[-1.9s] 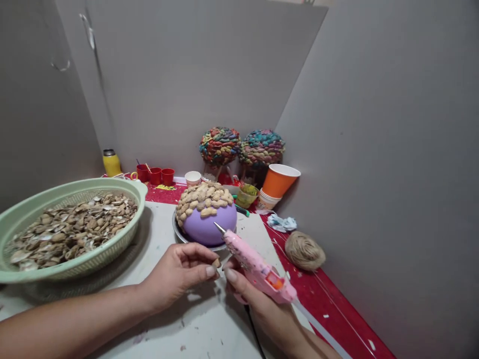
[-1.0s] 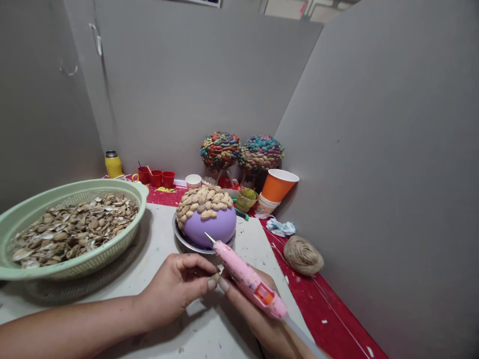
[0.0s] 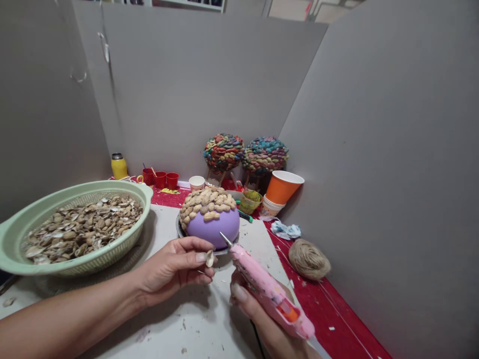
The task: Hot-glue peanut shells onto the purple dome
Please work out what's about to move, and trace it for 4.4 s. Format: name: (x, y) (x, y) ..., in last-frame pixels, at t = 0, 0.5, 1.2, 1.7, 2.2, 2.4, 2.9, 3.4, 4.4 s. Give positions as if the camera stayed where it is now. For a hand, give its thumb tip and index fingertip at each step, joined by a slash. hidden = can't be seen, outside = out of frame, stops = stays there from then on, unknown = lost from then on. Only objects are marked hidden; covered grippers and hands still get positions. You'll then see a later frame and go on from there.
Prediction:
pink hot glue gun: (268, 287) (274, 289) (261, 296) stops
peanut shell half: (210, 258) (203, 249) (203, 253) (203, 256) (205, 257) (205, 258) (206, 257) (207, 256) (204, 247)
left hand: (209, 259)/(210, 249) (203, 248)/(203, 240) (203, 252)/(201, 243) (205, 254)/(202, 243) (206, 257)/(202, 241) (206, 258)/(202, 241) (206, 259)/(202, 241) (206, 260)/(202, 240) (201, 252)/(198, 232)
right hand: (235, 282)/(237, 293) (254, 298)/(244, 279) (248, 312)/(240, 312) (235, 306)/(249, 318) (239, 307)/(252, 320) (233, 312)/(249, 319) (240, 301)/(247, 315) (244, 307)/(227, 284) (244, 302)/(232, 300)

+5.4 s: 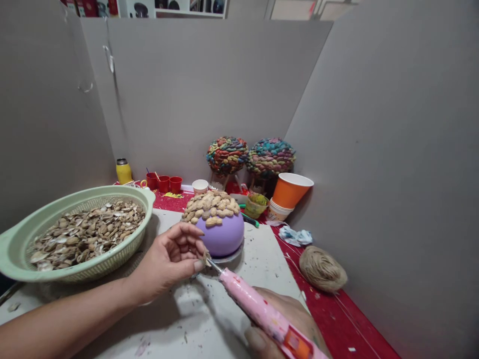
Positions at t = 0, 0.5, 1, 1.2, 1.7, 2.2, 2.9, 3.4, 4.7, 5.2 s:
pink hot glue gun: (266, 315) (267, 315) (263, 315) (263, 315) (263, 312) (288, 306) (280, 287) (276, 292) stops
peanut shell half: (207, 259) (208, 260) (205, 256) (204, 254) (203, 249) (192, 235) (187, 225) (196, 221) (203, 224) (201, 224)
left hand: (206, 264)/(202, 238) (207, 266)/(202, 238) (203, 259)/(199, 234) (202, 258)/(197, 233) (201, 253)/(195, 229) (190, 235)/(184, 212) (185, 230)/(184, 213) (194, 225)/(195, 226) (200, 229)/(205, 231) (191, 213)/(196, 199)
right hand: (250, 331)/(228, 299) (246, 326)/(236, 321) (244, 325)/(232, 313) (244, 323)/(234, 320) (242, 315)/(253, 335) (267, 309)/(258, 310) (275, 270)/(276, 261) (213, 213)/(205, 198) (216, 214)/(206, 199) (219, 212)/(213, 193)

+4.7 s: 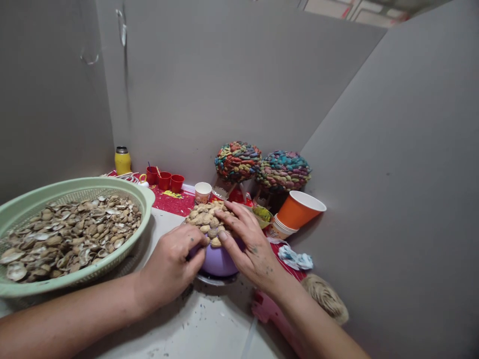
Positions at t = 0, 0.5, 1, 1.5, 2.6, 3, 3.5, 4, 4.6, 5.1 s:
left hand: (203, 247)/(209, 251) (194, 226)/(201, 210) (198, 227)/(203, 207) (202, 230)/(206, 209) (201, 233)/(205, 211) stops
right hand: (223, 232)/(213, 213) (227, 232)/(223, 209) (213, 247)/(200, 248) (211, 251)/(202, 250) (221, 257)/(211, 255) (218, 254)/(209, 250) (218, 251)/(208, 249) (217, 250)/(208, 247) (209, 270)/(204, 255) (211, 269)/(207, 251)

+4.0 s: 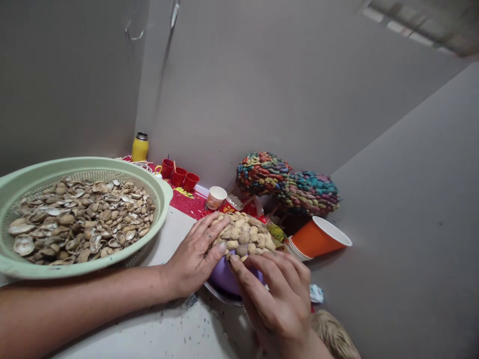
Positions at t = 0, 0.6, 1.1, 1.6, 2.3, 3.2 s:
left hand: (226, 245)/(230, 219) (225, 244)/(229, 219) (227, 246)/(230, 219) (225, 246)/(228, 219) (227, 259)/(228, 218) (224, 257)/(222, 209)
right hand: (246, 268)/(233, 261) (229, 286)/(225, 268) (229, 285)/(227, 264) (261, 280)/(281, 251) unknown

